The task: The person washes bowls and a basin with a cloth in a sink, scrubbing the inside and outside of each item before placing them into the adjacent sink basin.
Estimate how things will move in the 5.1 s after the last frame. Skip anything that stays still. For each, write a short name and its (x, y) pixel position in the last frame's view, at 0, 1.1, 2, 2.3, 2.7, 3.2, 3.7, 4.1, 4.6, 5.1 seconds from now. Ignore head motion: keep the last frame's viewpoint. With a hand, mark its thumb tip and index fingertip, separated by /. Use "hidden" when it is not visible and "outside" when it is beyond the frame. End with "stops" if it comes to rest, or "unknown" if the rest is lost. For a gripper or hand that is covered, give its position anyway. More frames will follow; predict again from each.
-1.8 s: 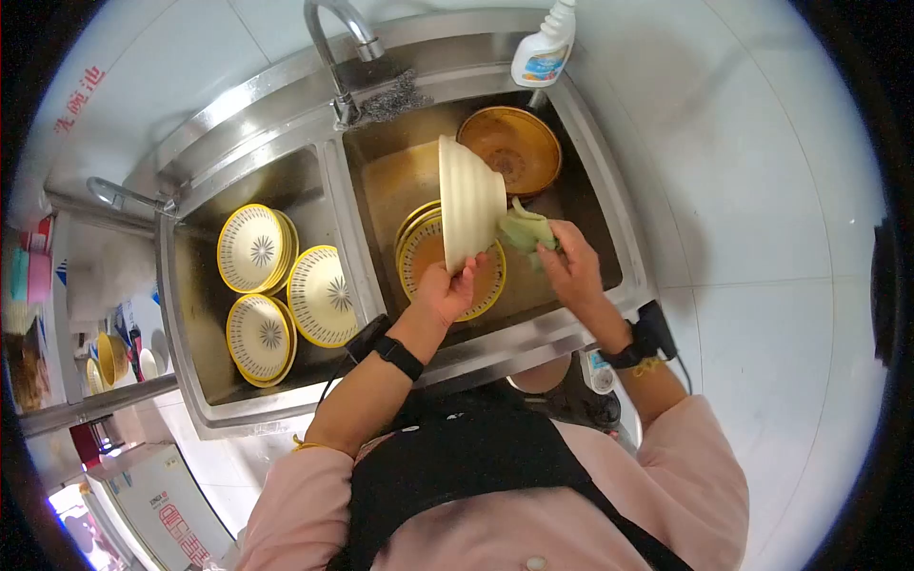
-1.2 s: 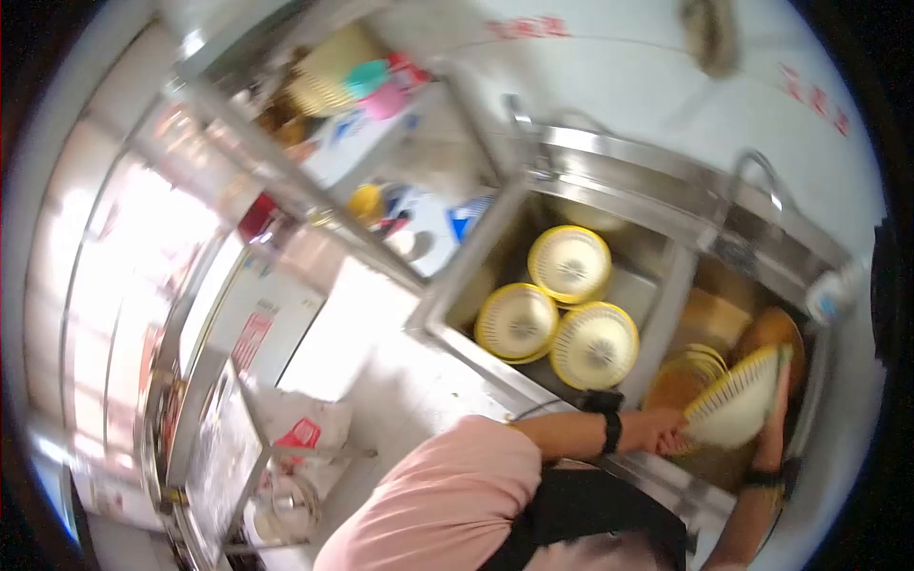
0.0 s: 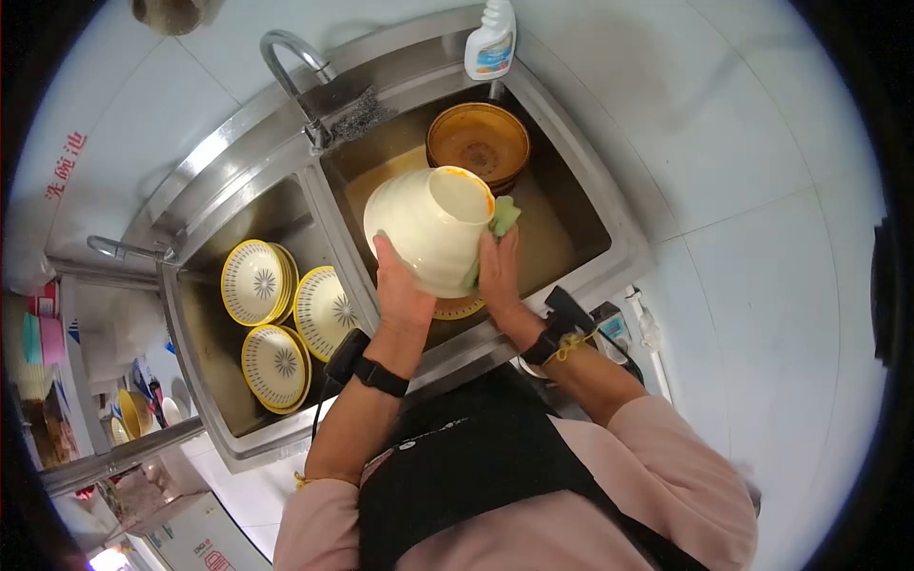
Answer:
cream bowl with yellow rim: (428, 231) (401, 263) (391, 256) (397, 262) (420, 299) (411, 290) (457, 268) (467, 274) (431, 224) (410, 233)
green dishcloth: (501, 218) (511, 247) (475, 220) (480, 284) (485, 272) (492, 256) (498, 241) (510, 236) (489, 240) (476, 219)
left hand: (380, 233)/(412, 213) (362, 263)/(382, 259) (360, 254)/(378, 243) (369, 250)/(396, 256) (394, 281)/(412, 288) (383, 276)/(402, 279) (426, 238)/(448, 246) (439, 237)/(454, 244) (402, 229)/(415, 235) (369, 229)/(390, 231)
right hand: (482, 235)/(487, 216) (497, 237)/(494, 230) (474, 223)/(467, 214) (476, 266)/(452, 261) (540, 229)/(534, 224) (535, 220)/(533, 217) (514, 251)/(487, 218) (516, 237)/(499, 221) (484, 222)/(471, 210) (473, 238)/(478, 202)

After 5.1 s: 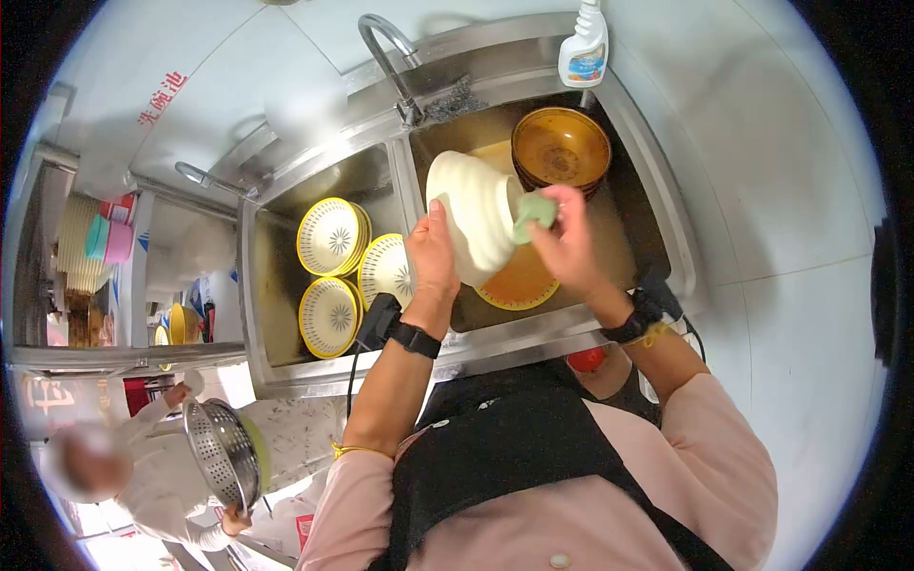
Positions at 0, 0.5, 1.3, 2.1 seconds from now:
cream bowl with yellow rim: (473, 216) (510, 231) (411, 215) (300, 321)
green dishcloth: (533, 214) (535, 248) (536, 286) hidden
left hand: (434, 203)/(455, 210) (456, 212)/(475, 220) (388, 218)/(404, 208) (333, 323)/(330, 324)
right hand: (526, 231)/(538, 198) (504, 153)/(495, 145) (545, 270)/(531, 254) (575, 275)/(580, 273)

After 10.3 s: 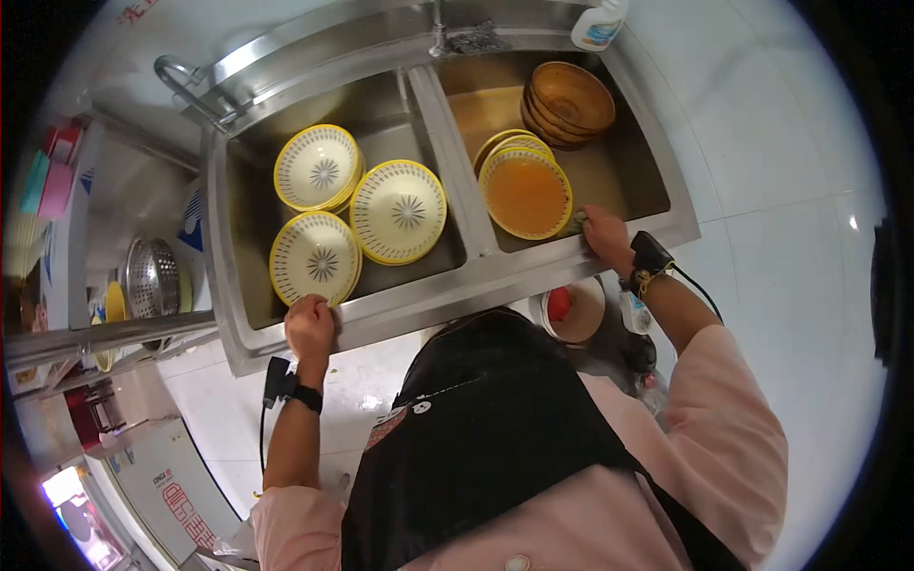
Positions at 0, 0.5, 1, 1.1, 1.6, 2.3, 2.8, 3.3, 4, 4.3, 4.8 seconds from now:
cream bowl with yellow rim: (526, 194) (526, 194) (521, 194) (519, 197) (538, 186) (539, 173) (551, 176) (586, 176) (566, 149) (570, 105) (589, 107)
green dishcloth: (578, 218) (553, 188) (532, 208) (528, 209) (548, 210) (575, 189) (595, 173) (545, 142) (607, 161) (596, 161) (613, 155)
left hand: (319, 303)/(321, 302) (492, 206)/(485, 192) (515, 216)/(513, 220) (507, 220)/(506, 223) (535, 198)/(520, 198) (540, 178)/(513, 161) (546, 182)/(523, 163) (557, 180)/(554, 150) (538, 166)/(521, 116) (565, 156)/(537, 131) (555, 122)/(563, 129)
right hand: (588, 222)/(582, 210) (552, 173)/(543, 168) (538, 211)/(524, 192) (534, 213)/(519, 198) (551, 214)/(534, 205) (581, 188)/(574, 185) (603, 175)/(597, 169) (553, 143)/(534, 123) (595, 145)/(591, 143) (600, 141)/(598, 139) (621, 136)/(615, 134)

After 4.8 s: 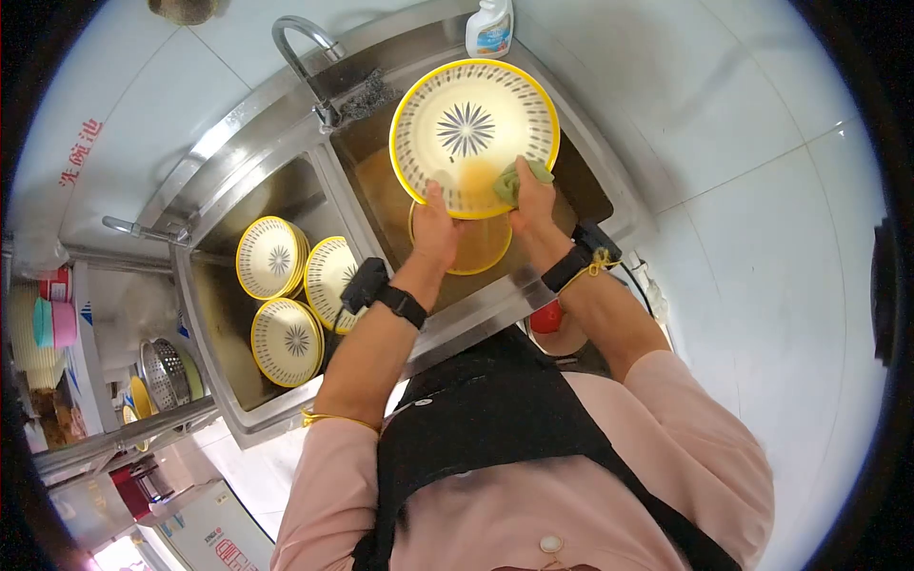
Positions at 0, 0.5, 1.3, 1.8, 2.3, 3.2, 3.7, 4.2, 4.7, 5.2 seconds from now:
cream bowl with yellow rim: (474, 138) (478, 121) (453, 149) (431, 161) (429, 153) (458, 187) (440, 187) (448, 209) (415, 184) (416, 201)
green dishcloth: (520, 180) (494, 186) (501, 217) (494, 197) (485, 170) (510, 173) (521, 175) (476, 138) (498, 172) (473, 203)
left hand: (428, 179)/(446, 178) (432, 163)/(442, 159) (407, 186)/(398, 168) (407, 207)/(397, 201) (439, 199)/(451, 189) (457, 244)/(461, 255) (394, 176)/(422, 166) (411, 196)/(425, 198) (362, 183)/(386, 176) (358, 190)/(384, 184)
right hand: (521, 156)/(518, 155) (493, 171)/(490, 164) (517, 217)/(497, 207) (539, 224)/(533, 219) (492, 200)/(485, 168) (498, 129)/(468, 138) (504, 164)/(482, 169) (457, 147)/(447, 152) (499, 157)/(492, 160) (480, 229)/(466, 220)

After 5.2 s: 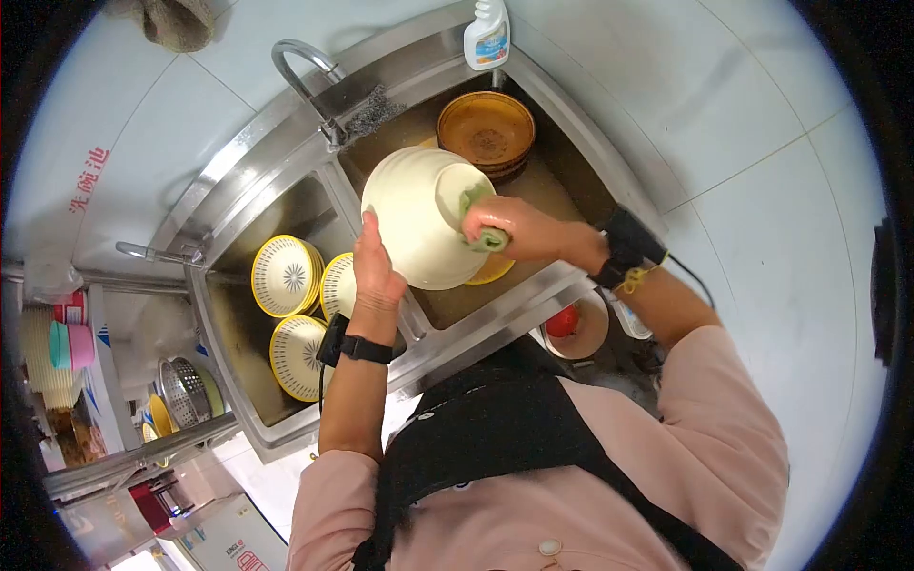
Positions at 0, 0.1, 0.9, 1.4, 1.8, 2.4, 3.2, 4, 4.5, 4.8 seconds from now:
cream bowl with yellow rim: (426, 217) (426, 219) (422, 200) (347, 210) (272, 313) (300, 357) stops
cream bowl with yellow rim: (488, 267) (488, 267) (488, 267) (488, 267) (488, 267) (488, 267) (478, 225) (466, 216) (457, 219) (459, 226)
green dishcloth: (481, 217) (480, 197) (491, 163) (512, 231) (521, 267) (504, 224) hidden (492, 270) (500, 221) (505, 189)
left hand: (368, 210)/(394, 201) (364, 210)/(391, 202) (341, 222)/(371, 195) (272, 236)/(291, 208) (263, 327)/(260, 319) (328, 345)/(319, 341) (468, 263)/(468, 262) (465, 244)/(452, 231) (454, 253)/(437, 237) (454, 258)/(448, 229)
right hand: (490, 242)/(475, 234) (501, 230)/(492, 227) (488, 176)/(482, 149) (500, 280)/(480, 274) (528, 265)/(516, 253) (512, 226)/(501, 220) (487, 259)/(482, 255) (498, 269)/(483, 265) (544, 213)/(548, 210) (496, 178)/(498, 181)

